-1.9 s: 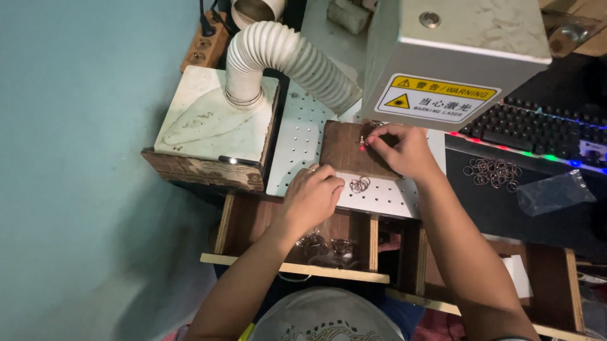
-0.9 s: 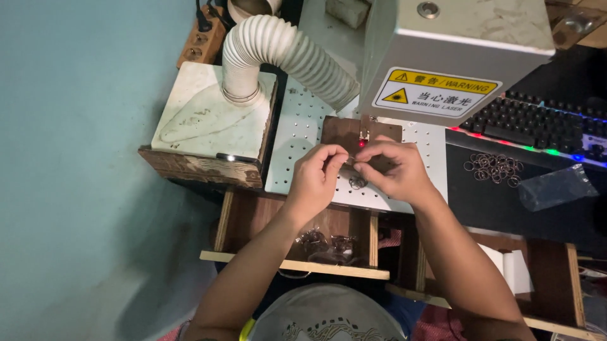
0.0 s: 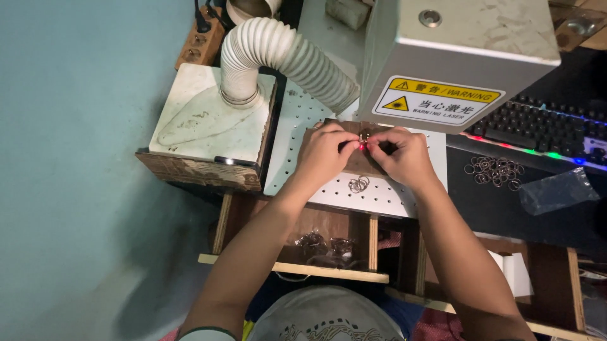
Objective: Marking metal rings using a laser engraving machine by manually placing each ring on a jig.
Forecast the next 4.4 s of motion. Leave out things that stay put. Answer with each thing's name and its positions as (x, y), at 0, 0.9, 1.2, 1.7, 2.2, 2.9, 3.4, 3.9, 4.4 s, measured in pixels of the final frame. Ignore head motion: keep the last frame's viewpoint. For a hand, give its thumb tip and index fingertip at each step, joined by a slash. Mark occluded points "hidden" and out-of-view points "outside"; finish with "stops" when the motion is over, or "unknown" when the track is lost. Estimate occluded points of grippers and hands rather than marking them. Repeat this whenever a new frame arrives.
small metal ring: hidden hidden hidden hidden hidden hidden (358, 186) (356, 162) (365, 145)
left hand: (356, 144)/(358, 140) (335, 173)/(321, 134) (335, 174)/(321, 135) (335, 175)/(321, 135) (335, 175)/(320, 135) (339, 179)/(315, 128) (359, 190)/(357, 183) (349, 167)/(351, 165) (353, 142)/(352, 138)
right hand: (371, 146)/(369, 141) (382, 172)/(392, 140) (382, 173)/(392, 139) (382, 173)/(392, 139) (381, 173)/(391, 140) (374, 143)/(373, 131) (385, 121)/(388, 111) (363, 163)/(362, 153) (372, 149)/(369, 144)

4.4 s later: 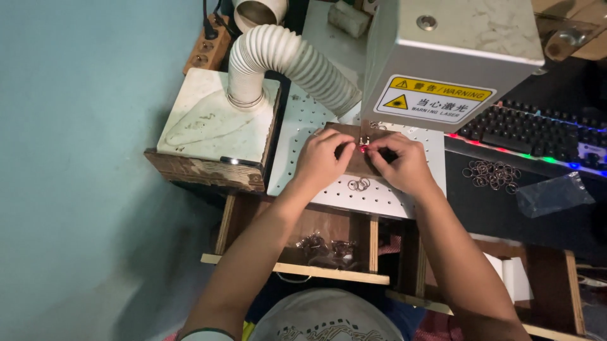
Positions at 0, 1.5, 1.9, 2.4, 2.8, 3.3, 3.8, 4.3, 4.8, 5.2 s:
small metal ring: (366, 148) (364, 144) (364, 144) (364, 144) (364, 144) (364, 144) (372, 123) hidden hidden hidden
small metal ring: hidden hidden hidden hidden hidden hidden (363, 183) (366, 182) (362, 159) (365, 146)
left hand: (354, 144)/(353, 141) (340, 177)/(324, 137) (341, 177)/(324, 138) (341, 176)/(324, 137) (343, 177)/(322, 136) (341, 179)/(326, 133) (362, 190)/(361, 186) (364, 182)/(363, 181) (357, 159)/(358, 157) (355, 146)/(356, 141)
right hand: (372, 151)/(370, 147) (384, 179)/(397, 144) (384, 180)/(397, 145) (384, 179)/(396, 144) (384, 181)/(396, 145) (387, 153)/(390, 132) (376, 123)/(376, 118) (400, 138)/(402, 131) (363, 161)/(365, 159) (373, 149)/(372, 144)

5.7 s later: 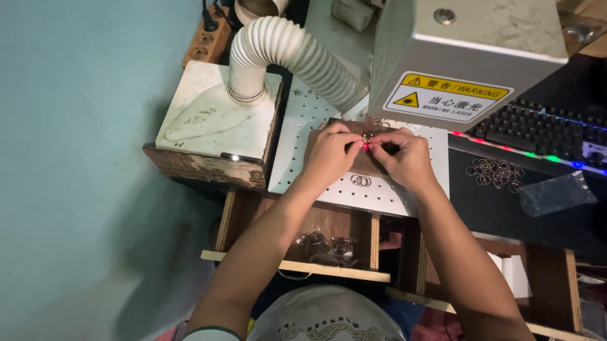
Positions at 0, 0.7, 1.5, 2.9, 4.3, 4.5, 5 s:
small metal ring: (367, 142) (367, 141) (367, 141) (377, 121) hidden hidden hidden
small metal ring: hidden hidden hidden (364, 180) (376, 148) (372, 145) (368, 143)
left hand: (358, 143)/(361, 140) (339, 172)/(325, 136) (338, 172)/(325, 137) (363, 184)/(356, 188) (355, 148)/(354, 141) (356, 148)/(355, 143) (359, 145)/(360, 142)
right hand: (373, 145)/(372, 141) (380, 182)/(394, 145) (380, 180)/(395, 144) (387, 121)/(389, 109) (381, 151)/(380, 146) (379, 148)/(379, 143) (376, 146)/(375, 141)

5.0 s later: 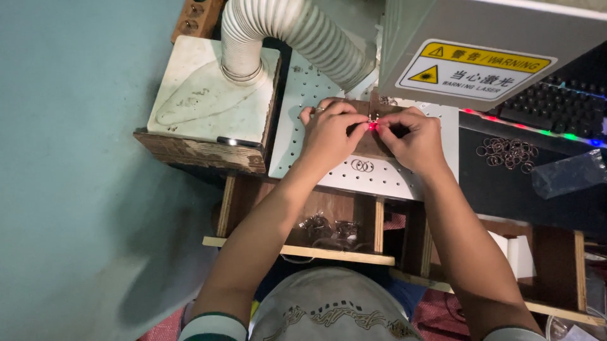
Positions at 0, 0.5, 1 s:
left hand: (363, 125)/(364, 122) (354, 152)/(332, 106) (347, 155)/(327, 114)
right hand: (381, 127)/(380, 121) (389, 161)/(409, 117) (388, 164)/(406, 123)

